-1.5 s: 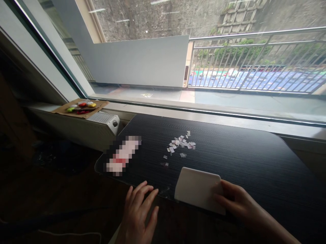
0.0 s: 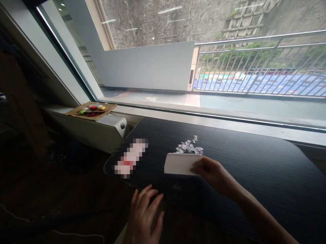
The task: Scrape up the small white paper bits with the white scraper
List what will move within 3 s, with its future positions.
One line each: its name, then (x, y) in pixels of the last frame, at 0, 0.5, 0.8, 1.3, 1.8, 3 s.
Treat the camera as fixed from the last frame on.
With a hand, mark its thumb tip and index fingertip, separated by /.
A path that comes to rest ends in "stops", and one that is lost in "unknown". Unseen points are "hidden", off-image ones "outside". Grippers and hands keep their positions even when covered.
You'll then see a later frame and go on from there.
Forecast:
white plastic scraper: (183, 164) (192, 176) (202, 190) (215, 185) (215, 199) (206, 198)
right hand: (194, 168)/(195, 170) (204, 177)/(204, 179) (213, 187)/(210, 189) (229, 191)/(226, 193) (228, 206)/(225, 207) (219, 206)/(217, 207)

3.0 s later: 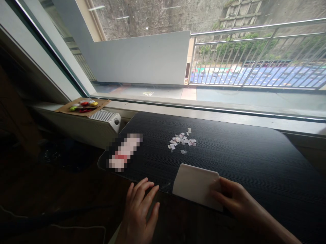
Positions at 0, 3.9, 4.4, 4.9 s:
white plastic scraper: (198, 186) (238, 184) (200, 161) (196, 175)
right hand: (210, 192)/(208, 194) (255, 190)/(252, 192) (210, 166)/(210, 167) (212, 182)/(203, 172)

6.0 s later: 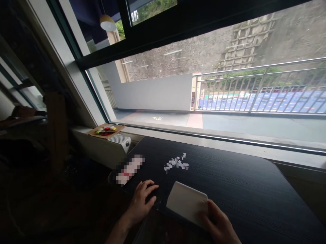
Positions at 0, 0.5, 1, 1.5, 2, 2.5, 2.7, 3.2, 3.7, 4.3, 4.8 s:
white plastic scraper: (187, 204) (188, 190) (189, 178) (190, 168) (192, 171) (186, 173) (195, 172) (195, 182) (189, 188) (190, 208) (187, 191)
left hand: (152, 197)/(158, 187) (152, 197)/(158, 187) (154, 201)/(159, 189) (152, 201)/(159, 189) (152, 201)/(158, 188) (152, 200)/(158, 188) (153, 200)/(159, 188) (153, 198)/(159, 188) (153, 199)/(159, 189) (143, 212)/(154, 199) (143, 213)/(155, 199)

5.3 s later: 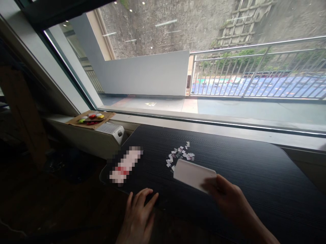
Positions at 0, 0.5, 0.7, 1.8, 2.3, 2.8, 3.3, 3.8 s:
white plastic scraper: (195, 176) (192, 165) (205, 171) (200, 172) (239, 196) (247, 211) (256, 205) (205, 170)
left hand: (145, 212)/(158, 196) (145, 213)/(158, 196) (145, 214)/(158, 196) (167, 193)/(175, 183) (165, 195)/(174, 184) (163, 197)/(172, 187) (162, 199)/(170, 188) (156, 202)/(164, 190)
right hand: (204, 185)/(203, 188) (205, 175)/(204, 177) (210, 177)/(209, 178) (212, 180)/(210, 182) (256, 205)/(248, 201) (267, 219)/(265, 221) (272, 218)/(273, 223) (214, 178)/(213, 178)

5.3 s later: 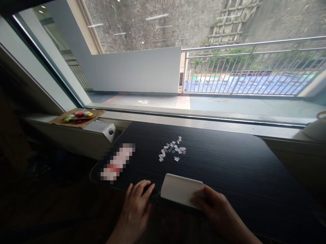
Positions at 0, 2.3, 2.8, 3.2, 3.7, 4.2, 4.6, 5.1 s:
white plastic scraper: (182, 190) (192, 175) (173, 158) (215, 185) (231, 187) (239, 191) (236, 194) (246, 199)
pile of small white paper bits: (172, 149) (173, 161) (178, 172) (174, 176) (177, 177) stops
right hand: (194, 198)/(193, 202) (204, 175)/(195, 171) (184, 160)/(176, 158) (226, 190)/(220, 184) (248, 197)/(241, 192) (250, 202)/(245, 198) (253, 203)/(246, 202) (263, 209)/(255, 206)

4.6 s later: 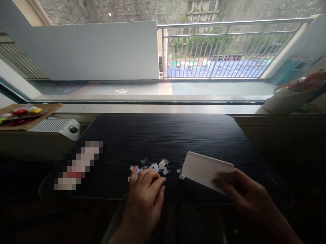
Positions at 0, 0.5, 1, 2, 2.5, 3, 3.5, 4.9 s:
white plastic scraper: (208, 173) (217, 175) (230, 181) (232, 184) (230, 184) (229, 183) (228, 183) (214, 177)
left hand: (158, 185)/(166, 181) (180, 187)/(189, 178) (188, 183)/(196, 174) (186, 176)/(189, 179) (184, 168)/(190, 168) (180, 168)/(187, 170) (182, 166)/(182, 170) (167, 169)/(174, 167)
right hand: (222, 179)/(217, 178) (230, 182)/(224, 180) (243, 188)/(236, 185) (242, 191)/(236, 188) (241, 192)/(235, 188) (240, 191)/(234, 188) (239, 190)/(233, 188) (226, 187)/(222, 185)

